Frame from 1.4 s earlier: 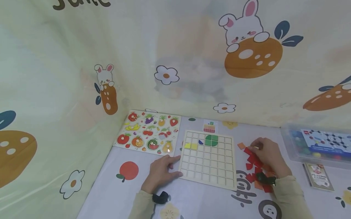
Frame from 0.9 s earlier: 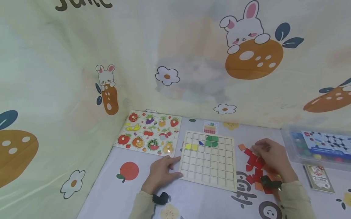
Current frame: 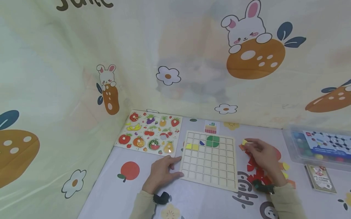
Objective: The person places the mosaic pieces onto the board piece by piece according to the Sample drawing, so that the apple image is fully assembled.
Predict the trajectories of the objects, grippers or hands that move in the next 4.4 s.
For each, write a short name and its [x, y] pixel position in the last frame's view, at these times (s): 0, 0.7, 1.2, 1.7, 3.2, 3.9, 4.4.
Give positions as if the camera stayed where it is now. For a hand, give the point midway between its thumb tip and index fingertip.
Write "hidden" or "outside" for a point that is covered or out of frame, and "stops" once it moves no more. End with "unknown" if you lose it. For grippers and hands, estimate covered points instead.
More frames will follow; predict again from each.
yellow curved mosaic piece: [245, 142] [225, 142] [207, 147] [204, 148] stops
right hand: [249, 140] [230, 140] [212, 146] [209, 148] [223, 145] [270, 153] [269, 152]

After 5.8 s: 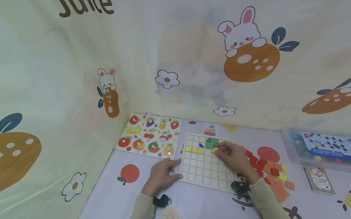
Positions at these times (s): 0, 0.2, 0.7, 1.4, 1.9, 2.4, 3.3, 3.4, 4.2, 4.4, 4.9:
yellow curved mosaic piece: [216, 150] [211, 150] [209, 151] stops
yellow square mosaic piece: [282, 177] [282, 177] [282, 177] [282, 177] [282, 177] [282, 177] [283, 176] [283, 175] [285, 171] [281, 166] [253, 157]
right hand: [220, 148] [216, 149] [215, 149] [215, 150] [215, 151] [215, 151] [275, 169] [279, 172] [285, 168] [283, 163] [256, 156]

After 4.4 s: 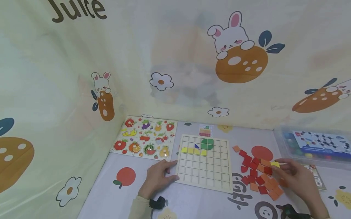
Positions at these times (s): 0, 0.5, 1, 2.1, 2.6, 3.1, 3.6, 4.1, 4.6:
yellow square mosaic piece: [275, 164] [247, 156] [221, 152] [211, 153] stops
right hand: [276, 161] [250, 155] [227, 150] [218, 151] [220, 151] [266, 157] [278, 165] [279, 166] [283, 161]

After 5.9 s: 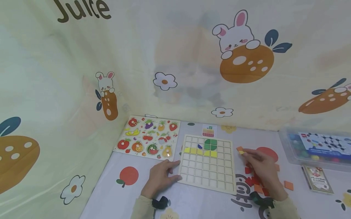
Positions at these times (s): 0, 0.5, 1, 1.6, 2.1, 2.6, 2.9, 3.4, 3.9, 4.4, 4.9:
yellow curved mosaic piece: [241, 153] [224, 154] [221, 154] stops
orange square mosaic piece: [268, 164] [268, 164] [268, 164] [268, 164] [268, 164] [268, 164] [268, 163] [268, 163] [268, 163] [260, 157] [235, 158]
right hand: [247, 149] [230, 150] [226, 152] [225, 154] [225, 154] [227, 153] [244, 154] [269, 158] [271, 160] [263, 154] [240, 156]

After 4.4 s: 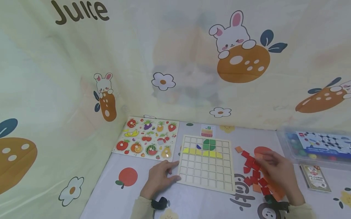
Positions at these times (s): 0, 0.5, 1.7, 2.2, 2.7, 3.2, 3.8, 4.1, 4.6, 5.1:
orange square mosaic piece: [258, 156] [234, 157] [220, 161] stops
orange square mosaic piece: [239, 150] [239, 150] [239, 150] [239, 150] [239, 150] [239, 150] [241, 150] [231, 157] [221, 167] [220, 168]
right hand: [261, 154] [238, 156] [226, 160] [226, 160] [242, 148] [242, 148] [243, 146] [235, 155] [226, 166] [225, 167]

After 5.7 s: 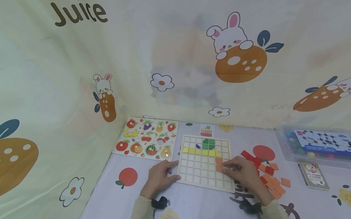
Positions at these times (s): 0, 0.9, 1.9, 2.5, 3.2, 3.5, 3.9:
orange square mosaic piece: [274, 166] [274, 165] [275, 167] [258, 157] [220, 154] [214, 157] [212, 159]
right hand: [227, 164] [279, 164] [278, 164] [260, 154] [224, 152] [219, 155] [217, 157]

